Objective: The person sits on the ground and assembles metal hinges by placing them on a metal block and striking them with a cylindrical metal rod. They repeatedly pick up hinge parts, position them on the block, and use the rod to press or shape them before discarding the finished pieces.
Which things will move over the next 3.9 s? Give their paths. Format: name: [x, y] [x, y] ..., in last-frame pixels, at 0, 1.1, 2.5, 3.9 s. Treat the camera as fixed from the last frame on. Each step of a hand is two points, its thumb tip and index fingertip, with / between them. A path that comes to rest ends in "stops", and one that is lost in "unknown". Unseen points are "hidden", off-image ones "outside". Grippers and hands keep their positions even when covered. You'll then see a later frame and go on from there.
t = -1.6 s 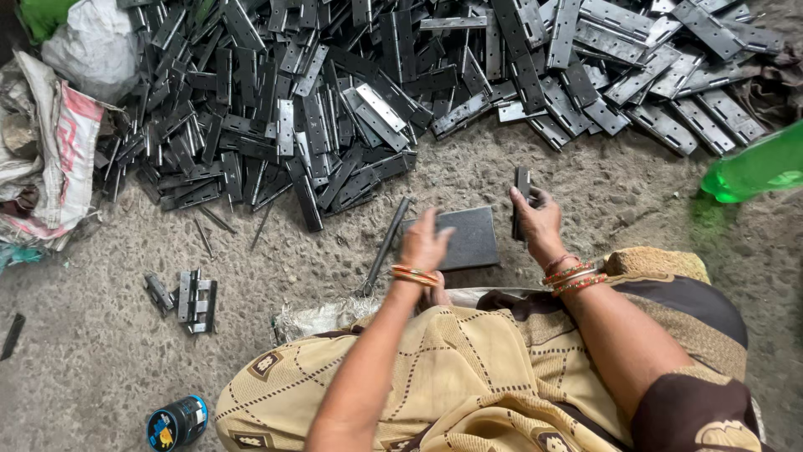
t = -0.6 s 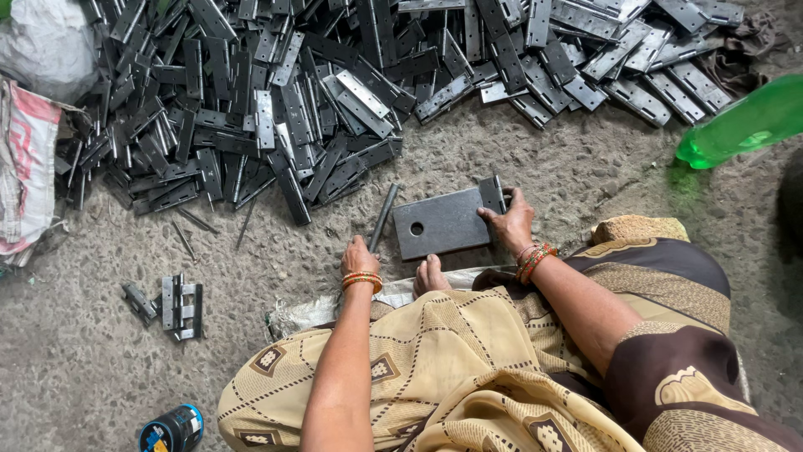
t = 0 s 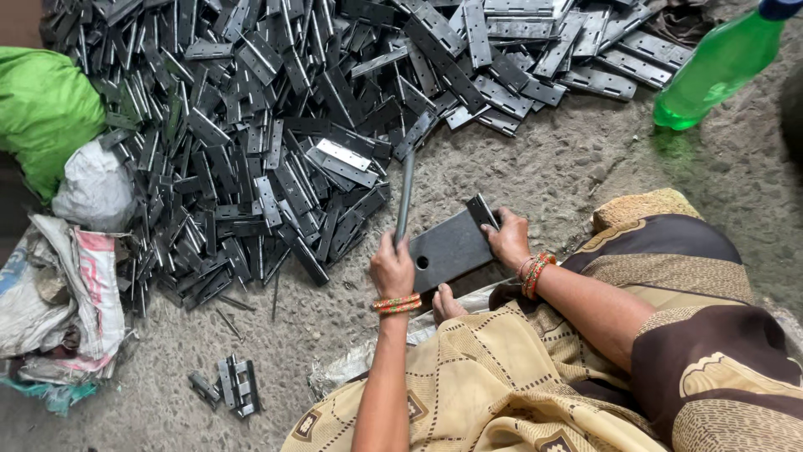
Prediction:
cylindrical metal rod: [405, 201] [378, 232] [417, 246] [413, 251]
steel hinge: [484, 216] [458, 213] [448, 259] [483, 232]
left hand: [403, 238]/[400, 235] [383, 259]/[386, 257] [418, 277]/[407, 277] [410, 288]/[401, 268]
right hand: [483, 226]/[491, 215] [459, 234]/[462, 208] [490, 190]/[490, 184] [490, 226]/[509, 223]

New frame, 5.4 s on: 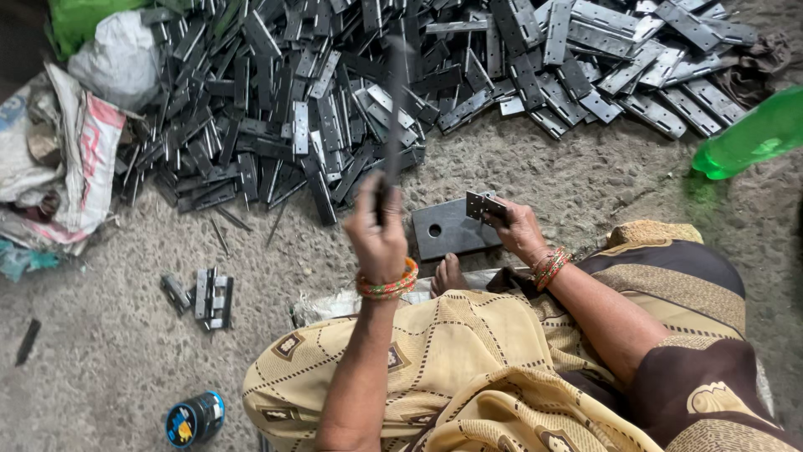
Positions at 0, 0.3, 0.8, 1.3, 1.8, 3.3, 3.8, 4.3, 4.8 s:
cylindrical metal rod: [394, 123] [212, 185] [428, 125] [485, 201] [266, 86] [377, 218] stops
steel hinge: [486, 208] [486, 208] [486, 202] [483, 216] [479, 215] [480, 235] [484, 234] [491, 232] outside
left hand: [395, 186]/[390, 168] [385, 217]/[363, 178] [421, 175]/[417, 164] [466, 235]/[460, 218] [374, 197]/[361, 168] [472, 250]/[476, 236] [471, 245]/[466, 226] [482, 248]/[475, 226] [448, 225]/[460, 228]
right hand: [485, 215]/[484, 200] [487, 217]/[483, 199] [491, 216]/[485, 194] [484, 222]/[477, 200] [482, 220]/[476, 204] [478, 240]/[477, 234] [479, 239]/[478, 234] [490, 235]/[490, 234] outside

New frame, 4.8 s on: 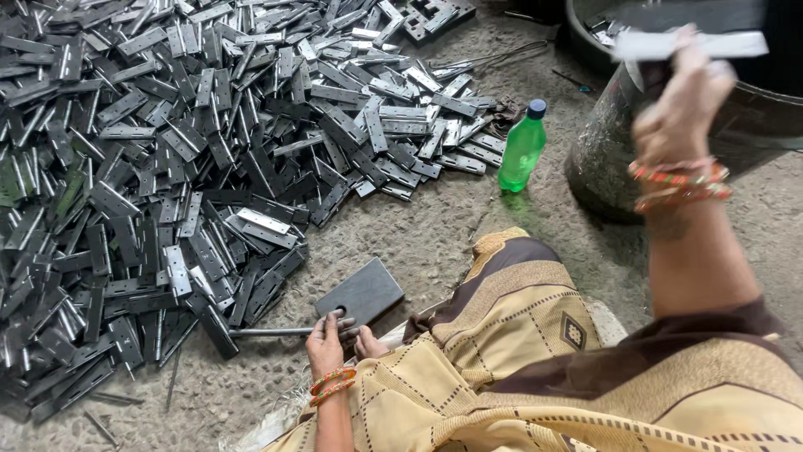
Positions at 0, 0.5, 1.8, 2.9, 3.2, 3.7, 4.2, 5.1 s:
steel hinge: hidden hidden hidden [307, 246] [316, 258] [325, 247] [330, 270] [326, 266]
left hand: [329, 315]/[342, 313] [333, 320]/[340, 320] [242, 335]/[230, 321] [318, 307]/[315, 289] [325, 311]/[318, 300] [345, 286]/[343, 282] [334, 305]/[335, 303] [267, 324]/[259, 319]
right hand: [685, 29]/[676, 54] [448, 174]/[442, 168] [367, 242]/[362, 241] [358, 247]/[354, 247] [350, 263]/[349, 263] [344, 277]/[341, 272] [351, 287]/[345, 285] [357, 280]/[353, 278]

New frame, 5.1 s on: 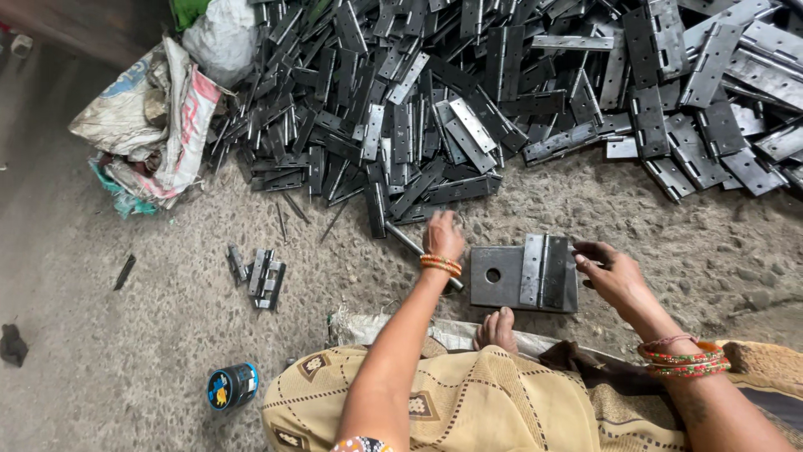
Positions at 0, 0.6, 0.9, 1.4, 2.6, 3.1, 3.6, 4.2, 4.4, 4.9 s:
steel hinge: [459, 191] [466, 192] [467, 205] [448, 239] [559, 252] [570, 256] [579, 254] [578, 252] [583, 253] [556, 236]
left hand: [459, 227]/[455, 217] [472, 199]/[477, 190] [467, 213]/[467, 207] [449, 241]/[447, 247] [555, 273]/[545, 263] [552, 277]/[548, 269] [553, 279]/[553, 255] [543, 273]/[552, 254] [550, 273]/[558, 255] [543, 243]/[549, 246]
right hand: [578, 260]/[574, 249] [573, 261]/[569, 252] [574, 259]/[570, 250] [578, 252]/[573, 244] [559, 253]/[564, 241] [571, 258]/[569, 250] [576, 256]/[572, 243] [578, 247]/[569, 233] [583, 249]/[577, 237] [587, 247]/[591, 236]

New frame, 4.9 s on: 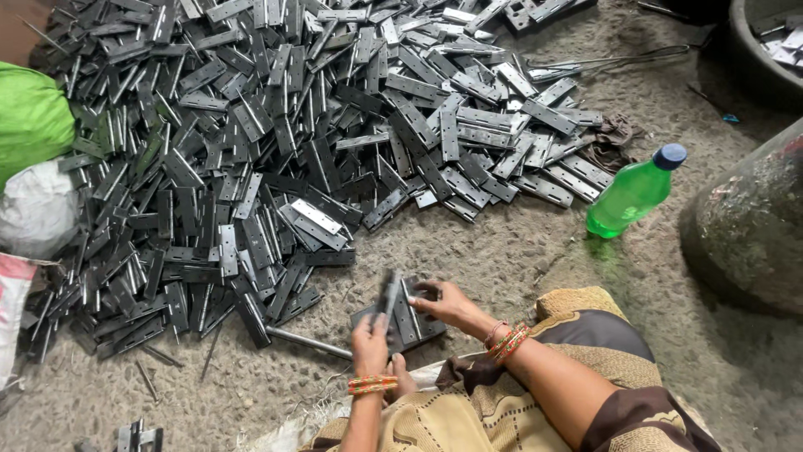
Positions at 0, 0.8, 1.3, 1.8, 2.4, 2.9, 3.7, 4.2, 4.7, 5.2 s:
steel hinge: [388, 303] [329, 306] [360, 323] [355, 331] [363, 332] [390, 322] [409, 309] stops
steel hinge: hidden hidden hidden hidden hidden hidden hidden [313, 300] [305, 269] [368, 303]
left hand: [381, 313]/[387, 313] [335, 324]/[339, 329] [362, 334]/[370, 338] [361, 338]/[364, 346] [373, 338]/[370, 335] [416, 344]/[397, 328] [270, 313]/[261, 305] [320, 306]/[323, 305] [321, 286]/[315, 285] [371, 320]/[361, 313]
right hand: [411, 302]/[413, 291] [415, 301]/[412, 292] [416, 301]/[415, 293] [414, 299]/[412, 291] [422, 307]/[418, 301] [422, 306]/[418, 297] [419, 296]/[416, 286] [419, 286]/[417, 274] [420, 284]/[421, 271] [427, 293]/[429, 282]

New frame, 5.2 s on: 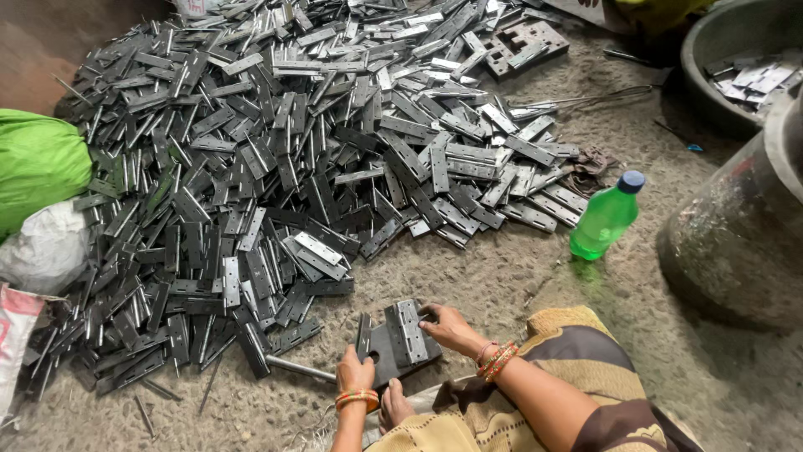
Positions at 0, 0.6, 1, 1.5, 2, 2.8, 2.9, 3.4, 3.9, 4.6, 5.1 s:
steel hinge: [410, 344] [410, 344] [410, 344] [410, 344] [410, 344] [410, 344] [410, 344] [410, 344] [410, 344] [437, 340] [409, 334]
steel hinge: [408, 331] [408, 331] [408, 331] [408, 331] [408, 331] [408, 331] [408, 331] [408, 331] [408, 331] [435, 335] [409, 330]
steel hinge: [364, 339] [440, 343] [440, 349] [443, 358] [446, 363] [383, 353] [380, 349] [416, 334] [417, 334] [438, 332] [415, 329]
left hand: [367, 356]/[357, 349] [430, 371]/[424, 350] [436, 367]/[426, 358] [432, 373]/[427, 357] [434, 379]/[430, 363] [384, 359]/[386, 357] [380, 357]/[379, 354] [427, 352]/[408, 339] [415, 353]/[399, 335] [444, 355]/[421, 334] [419, 345]/[402, 328]
right hand: [421, 324]/[422, 314] [436, 338]/[447, 317] [442, 350]/[446, 334] [447, 357]/[445, 347] [445, 356]/[439, 348] [453, 337]/[451, 326] [452, 333]/[451, 324] [448, 327]/[449, 320] [438, 328]/[440, 320] [437, 328]/[445, 324] [414, 343]/[418, 322]

